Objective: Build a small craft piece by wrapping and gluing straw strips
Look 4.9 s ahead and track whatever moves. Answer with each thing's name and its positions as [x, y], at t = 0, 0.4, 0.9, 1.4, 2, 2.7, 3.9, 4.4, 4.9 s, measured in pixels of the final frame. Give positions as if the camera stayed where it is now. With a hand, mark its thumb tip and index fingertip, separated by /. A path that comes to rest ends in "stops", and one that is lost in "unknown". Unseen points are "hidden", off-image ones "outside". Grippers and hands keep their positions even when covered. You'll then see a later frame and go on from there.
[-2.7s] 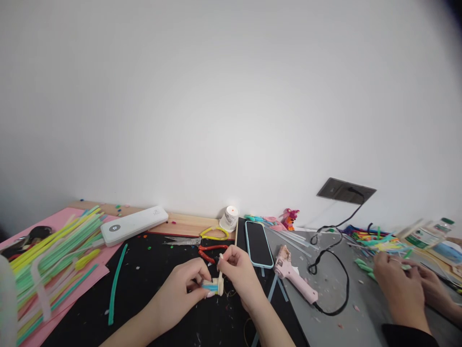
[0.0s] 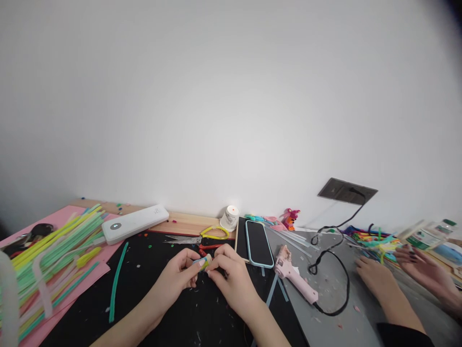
left hand: [206, 259]/[202, 265] [208, 262]/[202, 270] [206, 259]/[207, 263] [210, 273]/[209, 251] [202, 270]/[207, 252] [203, 271]/[209, 251] [199, 267]/[208, 244] [200, 268]/[204, 254] [204, 268]/[204, 249]
right hand: [212, 271]/[207, 276] [212, 266]/[212, 271] [212, 264]/[215, 266] [214, 262]/[216, 265] [210, 263]/[212, 268] [210, 263]/[214, 267] stops

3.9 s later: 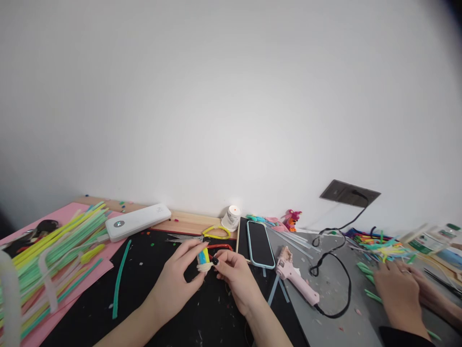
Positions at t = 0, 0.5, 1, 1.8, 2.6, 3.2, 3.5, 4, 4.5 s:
small blue, yellow and cream craft piece: [204, 259] [204, 261] [206, 260] [206, 257] [204, 255] [197, 246] [200, 250] [205, 255] [205, 256]
left hand: [201, 266]/[210, 243] [202, 267]/[207, 254] [206, 268]/[206, 249] [211, 268]/[207, 247] [208, 260]/[203, 248] [197, 247]/[197, 234] [201, 254]/[200, 236] [207, 258]/[204, 247] [207, 260]/[198, 254]
right hand: [213, 262]/[218, 268] [214, 262]/[219, 268] [214, 262]/[218, 267] [211, 261]/[216, 266] [215, 255]/[216, 259] [209, 269]/[217, 258] [214, 256]/[210, 259] [202, 270]/[203, 260] [203, 271]/[206, 262]

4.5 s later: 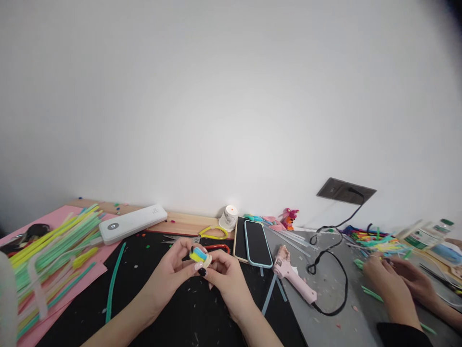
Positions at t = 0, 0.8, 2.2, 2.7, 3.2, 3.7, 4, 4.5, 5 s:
left hand: [203, 261]/[194, 255] [199, 261]/[193, 250] [202, 260]/[202, 260] [201, 262]/[203, 263] [203, 259]/[203, 263] [201, 262]/[203, 263] [198, 263]/[203, 266] [199, 263]/[206, 250] [200, 266]/[207, 262]
right hand: [199, 272]/[202, 263] [202, 266]/[197, 259] [206, 263]/[204, 251] [205, 263]/[203, 251] [208, 260]/[205, 247] [207, 260]/[205, 248] [207, 261]/[206, 249] [208, 268]/[206, 257] [206, 271]/[207, 259]

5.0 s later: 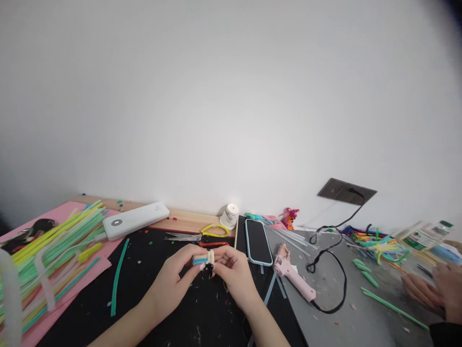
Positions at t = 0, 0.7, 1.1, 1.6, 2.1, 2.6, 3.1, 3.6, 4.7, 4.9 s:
left hand: [203, 262]/[209, 259] [203, 260]/[208, 254] [207, 261]/[209, 260] [203, 261]/[207, 251] [200, 259]/[205, 247] [202, 264]/[208, 250] [200, 257]/[205, 251] [202, 258]/[208, 261] stops
right hand: [208, 267]/[209, 257] [211, 263]/[210, 250] [209, 263]/[207, 256] [211, 262]/[210, 246] [208, 261]/[211, 247] [209, 261]/[208, 253] [212, 258]/[208, 247] [211, 258]/[210, 254] [210, 258]/[212, 257] [210, 258]/[212, 252]

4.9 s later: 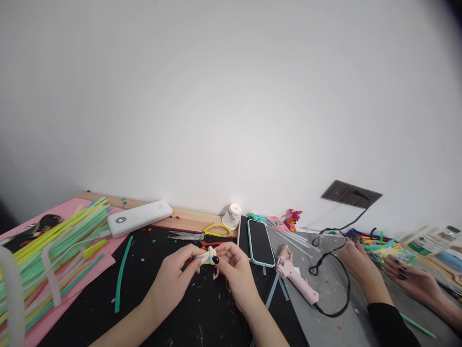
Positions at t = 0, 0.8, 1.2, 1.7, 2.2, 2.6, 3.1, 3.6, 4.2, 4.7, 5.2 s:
left hand: [204, 257]/[209, 262] [208, 257]/[209, 260] [211, 261]/[205, 264] [210, 258]/[207, 259] [210, 262]/[209, 253] [209, 259]/[209, 251] [207, 263]/[211, 247] [207, 266]/[205, 251] [206, 262]/[206, 251] [208, 256]/[210, 252] [204, 251]/[202, 252]
right hand: [214, 258]/[215, 252] [212, 265]/[209, 254] [209, 268]/[206, 257] [211, 268]/[207, 253] [211, 265]/[205, 257] [217, 262]/[211, 250] [221, 257]/[217, 257] [219, 262]/[212, 265] [218, 261]/[210, 264] [217, 261]/[209, 255] [219, 258]/[209, 255]

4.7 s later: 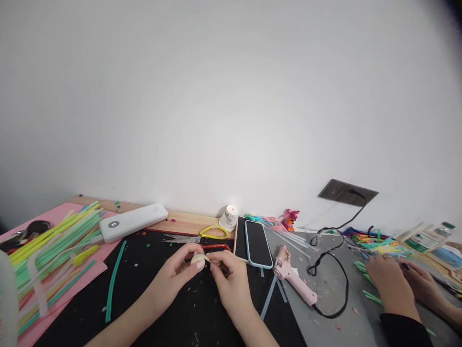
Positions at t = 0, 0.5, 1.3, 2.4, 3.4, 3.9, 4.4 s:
small blue, yellow and cream craft piece: [199, 260] [200, 260] [201, 264] [195, 251] [198, 253] stops
pink hot glue gun: [289, 271] [289, 271] [289, 271] [285, 267] [249, 260] [229, 271] [230, 271]
left hand: [203, 260]/[205, 255] [198, 255]/[197, 256] [200, 257]/[201, 254] [191, 245]/[190, 240] [194, 250]/[191, 248] [195, 250]/[197, 248] [196, 249]/[200, 249]
right hand: [213, 264]/[204, 258] [214, 261]/[204, 258] [215, 262]/[205, 264] [290, 278]/[291, 266] [235, 274]/[233, 268] [220, 282]/[218, 283] [222, 281]/[220, 282]

